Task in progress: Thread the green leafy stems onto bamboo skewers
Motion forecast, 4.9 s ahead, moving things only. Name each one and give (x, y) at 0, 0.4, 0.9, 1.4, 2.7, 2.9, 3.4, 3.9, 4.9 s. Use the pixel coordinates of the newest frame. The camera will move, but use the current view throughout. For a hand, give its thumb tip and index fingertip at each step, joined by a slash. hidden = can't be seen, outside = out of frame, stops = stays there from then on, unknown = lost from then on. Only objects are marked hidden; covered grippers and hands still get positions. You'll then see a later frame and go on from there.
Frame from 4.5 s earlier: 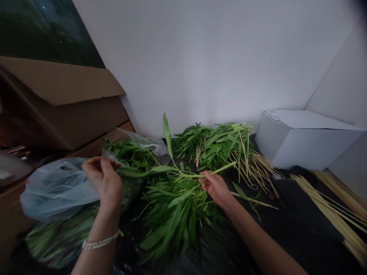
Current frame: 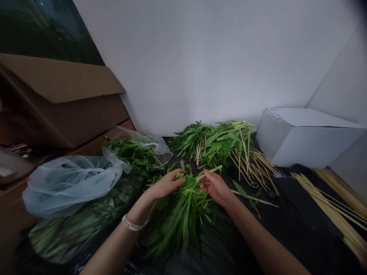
leafy green stem: (205, 174) (200, 179) (200, 178) (172, 188) outside hidden hidden hidden hidden
curved green stem with few leaves: hidden hidden hidden hidden hidden hidden hidden (155, 161) (171, 207)
left hand: (187, 178)/(187, 174) (195, 186)/(188, 191) (197, 184)/(197, 190) (187, 173)/(184, 180) (109, 258)/(119, 246) (145, 199)/(150, 198) (151, 169)/(153, 171) (155, 162)/(155, 163) (168, 208)/(171, 211)
right hand: (205, 171)/(200, 175) (200, 175)/(197, 177) (197, 178)/(197, 179) (203, 175)/(205, 178) (192, 185)/(190, 194) (192, 185)/(190, 193) (192, 184)/(190, 192) (192, 183)/(190, 191) (195, 185)/(191, 180)

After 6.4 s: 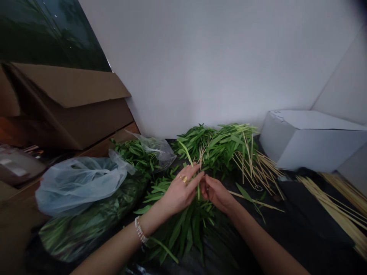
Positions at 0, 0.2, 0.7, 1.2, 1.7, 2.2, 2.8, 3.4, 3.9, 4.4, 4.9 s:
thin leafy green stem: (190, 159) (195, 164) (192, 164) (191, 164) (183, 171) (181, 174) (179, 178) (179, 182) (184, 182) (188, 178) (197, 169)
left hand: (194, 186)/(206, 174) (201, 189)/(213, 174) (202, 188)/(207, 166) (188, 189)/(195, 178) (159, 173)/(162, 168) (165, 173)/(169, 170) (167, 177)/(168, 176) (174, 166)/(173, 165) (179, 184)/(181, 185) (168, 169)/(170, 175) (190, 189)/(191, 184)
right hand: (205, 177)/(200, 183) (202, 180)/(199, 177) (210, 171)/(206, 168) (202, 180)/(199, 179) (201, 182)/(199, 180) (199, 184)/(196, 183) (195, 187)/(193, 188) (196, 187)/(194, 187) (198, 185)/(195, 182) (199, 182)/(197, 183) (206, 174)/(202, 179)

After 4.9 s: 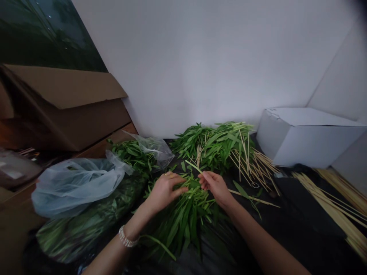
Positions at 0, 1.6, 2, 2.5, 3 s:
curved green stem with few leaves: (154, 239) hidden (167, 226) (182, 224) hidden
thin leafy green stem: (194, 167) (177, 197) stops
right hand: (203, 172)/(199, 177) (195, 182)/(192, 185) (192, 191)/(184, 189) (185, 214)/(175, 192) (186, 208)/(177, 199)

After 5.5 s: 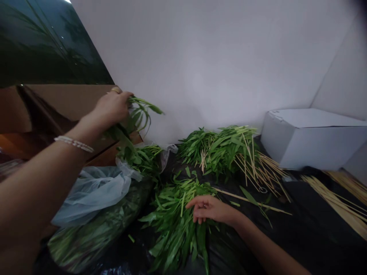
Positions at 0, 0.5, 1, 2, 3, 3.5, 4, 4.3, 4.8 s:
thick leafy green stem: hidden hidden (172, 179) (207, 182) (203, 186) (204, 185) (204, 183) (205, 184) (206, 186)
right hand: (193, 215)/(186, 210) (192, 219)/(185, 212) (196, 221)/(186, 214) (206, 181)/(204, 181) (205, 182)/(202, 184) (205, 183)/(203, 186) (204, 185)/(201, 183) (203, 185)/(200, 182) (201, 188)/(198, 187)

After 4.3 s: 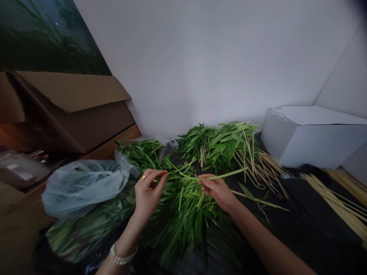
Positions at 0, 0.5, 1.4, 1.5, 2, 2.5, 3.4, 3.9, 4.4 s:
thick leafy green stem: (204, 179) (204, 181) (205, 175) (204, 175) (203, 183) (196, 182) (204, 177) (174, 172) (117, 265)
left hand: (167, 176)/(168, 174) (187, 184)/(191, 179) (159, 166)/(162, 171) (156, 161)/(161, 163) (190, 187)/(192, 186) (179, 184)/(177, 190) (197, 195)/(192, 174) (163, 181)/(166, 179) (108, 238)/(113, 226)
right hand: (202, 180)/(199, 178) (200, 183)/(196, 182) (208, 174)/(205, 176) (208, 174)/(205, 177) (198, 182)/(196, 185) (201, 181)/(196, 181) (209, 173)/(205, 174) (198, 190)/(194, 185) (199, 186)/(195, 186)

